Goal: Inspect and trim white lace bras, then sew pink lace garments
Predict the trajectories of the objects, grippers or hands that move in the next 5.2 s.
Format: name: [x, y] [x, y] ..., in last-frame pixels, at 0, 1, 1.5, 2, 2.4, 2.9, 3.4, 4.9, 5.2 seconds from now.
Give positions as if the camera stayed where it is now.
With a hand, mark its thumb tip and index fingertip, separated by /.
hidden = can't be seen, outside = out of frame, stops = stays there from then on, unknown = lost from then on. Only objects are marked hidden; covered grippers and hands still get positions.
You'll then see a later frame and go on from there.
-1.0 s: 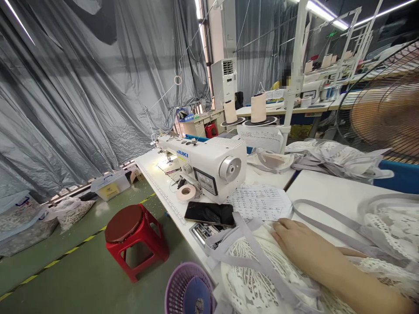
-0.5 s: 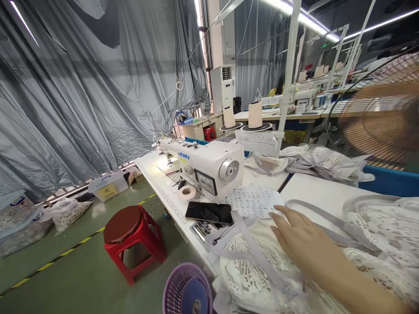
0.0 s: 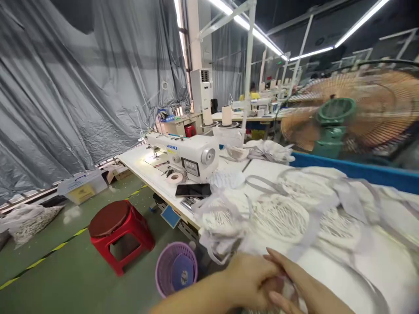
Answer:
white lace bra with lavender trim: hidden hidden [363, 239] [340, 223] [348, 250] [392, 305] [384, 302] [395, 312] [406, 313]

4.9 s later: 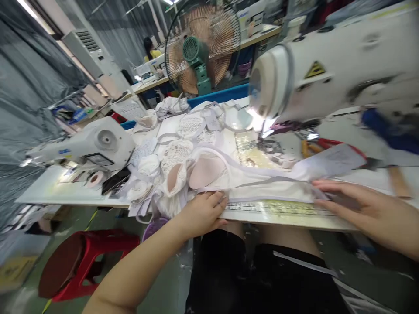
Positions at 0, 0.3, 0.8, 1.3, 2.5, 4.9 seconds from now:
left hand: [226, 222]/[227, 200] [223, 215]/[227, 199] [222, 213]/[228, 197] [222, 212]/[229, 197] [216, 213]/[227, 197] [224, 220]/[226, 200]
right hand: [320, 198]/[312, 190] [323, 191]/[315, 191] [328, 191]/[334, 198] [329, 194]/[327, 198] [334, 228]/[318, 208] [329, 200]/[321, 203]

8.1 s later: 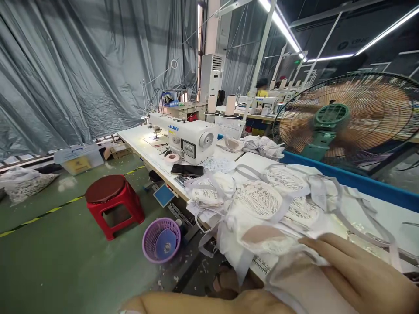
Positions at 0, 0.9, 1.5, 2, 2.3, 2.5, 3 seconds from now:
white lace bra with lavender trim: [288, 266] hidden hidden [306, 252] [312, 260] [308, 250] [337, 269]

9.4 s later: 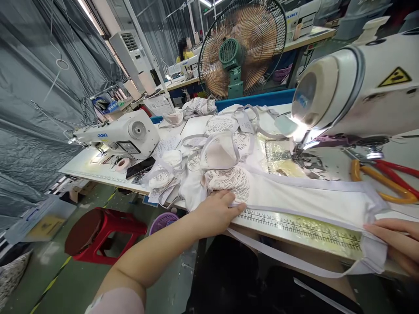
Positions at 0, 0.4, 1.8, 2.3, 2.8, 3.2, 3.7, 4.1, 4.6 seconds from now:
white lace bra with lavender trim: [249, 185] [251, 188] [252, 187] [250, 184] [253, 181] [257, 179] [261, 180] [262, 179] [255, 181]
left hand: [231, 215]/[244, 205] [239, 219]/[248, 208] [241, 227]/[248, 207] [235, 225]/[246, 206] [222, 212]/[243, 203] [219, 208]/[242, 202] [223, 211]/[243, 202] [221, 212]/[243, 203] [223, 218]/[245, 205]

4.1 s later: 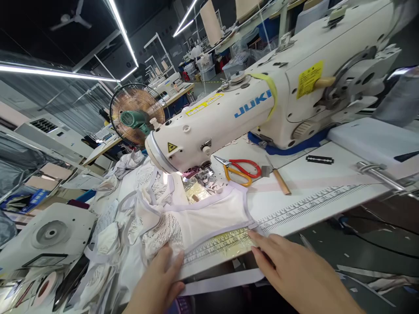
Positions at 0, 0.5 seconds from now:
left hand: [172, 279]/[183, 254] [176, 286]/[184, 255]
right hand: [263, 244]/[250, 232] [264, 250]/[246, 241]

